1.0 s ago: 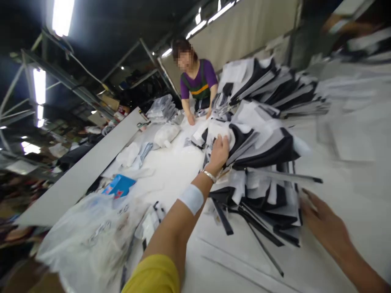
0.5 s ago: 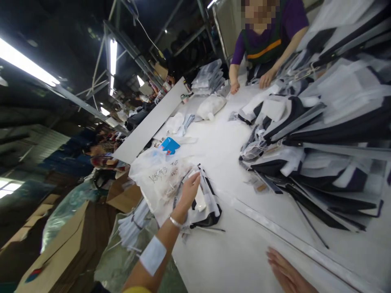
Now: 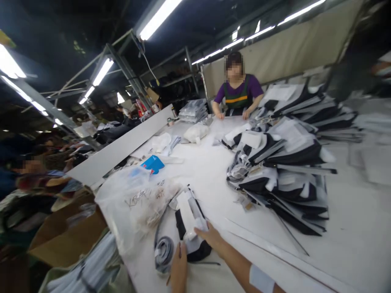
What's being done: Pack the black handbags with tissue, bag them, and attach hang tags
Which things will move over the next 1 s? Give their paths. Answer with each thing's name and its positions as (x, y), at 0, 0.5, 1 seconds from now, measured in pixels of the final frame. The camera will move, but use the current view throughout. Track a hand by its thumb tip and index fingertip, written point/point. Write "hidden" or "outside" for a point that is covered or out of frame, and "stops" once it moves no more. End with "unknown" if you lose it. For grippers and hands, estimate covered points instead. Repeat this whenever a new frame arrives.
tissue-wrapped black handbag: (191, 224) (219, 173) (292, 127)
left hand: (189, 243)/(186, 240) (207, 202)/(204, 192) (265, 239)/(263, 225)
right hand: (197, 227)/(203, 219) (237, 182)/(237, 172) (344, 233)/(331, 210)

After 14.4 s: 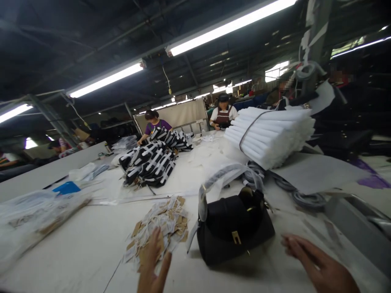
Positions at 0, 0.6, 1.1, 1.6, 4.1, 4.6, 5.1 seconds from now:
black handbag with gold clasp: (234, 226) (235, 228) (241, 231) (265, 269) (245, 247) stops
white tissue sheet: (215, 173) (215, 173) (215, 173) (215, 173) (215, 173) (215, 173) (224, 168)
left hand: (164, 248)/(156, 229) (210, 240)/(193, 223) (199, 223)/(195, 213) (205, 250)/(207, 245) outside/(268, 279) unknown
right hand: (289, 243)/(283, 238) (267, 209)/(257, 205) (266, 213)/(261, 209) (304, 241)/(296, 228) unknown

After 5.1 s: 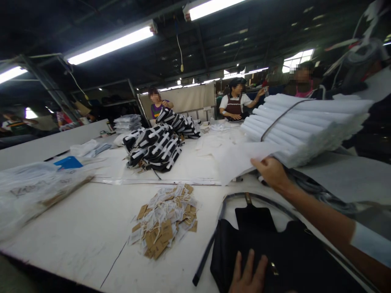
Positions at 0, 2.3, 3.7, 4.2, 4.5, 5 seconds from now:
white tissue sheet: (243, 160) (269, 236) (274, 260) (274, 261) (269, 252) (273, 264)
right hand: (251, 161)/(254, 169) (279, 271)/(265, 251) (289, 280)/(275, 268) (291, 282)/(277, 270) (288, 286)/(275, 278) (283, 287)/(264, 252)

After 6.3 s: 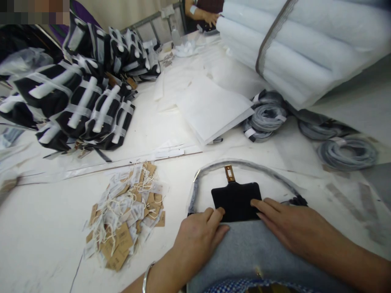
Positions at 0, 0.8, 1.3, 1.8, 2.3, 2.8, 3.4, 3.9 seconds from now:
black handbag with gold clasp: (250, 248) (250, 248) (250, 248) (255, 256) (257, 254) (254, 253) (251, 248) (244, 243)
white tissue sheet: (250, 252) (255, 255) (263, 256) (263, 256) (263, 256) (263, 256) (257, 254) (244, 246)
left hand: (227, 227)/(225, 214) outside/(257, 243) outside/(266, 275) outside/(266, 275) outside/(252, 273) outside outside outside
right hand: (266, 216)/(253, 204) (256, 223)/(252, 219) (246, 198)/(242, 191) (276, 289)/(253, 288) outside/(257, 291) outside/(257, 290) (255, 283)/(260, 286) (253, 267)/(253, 270)

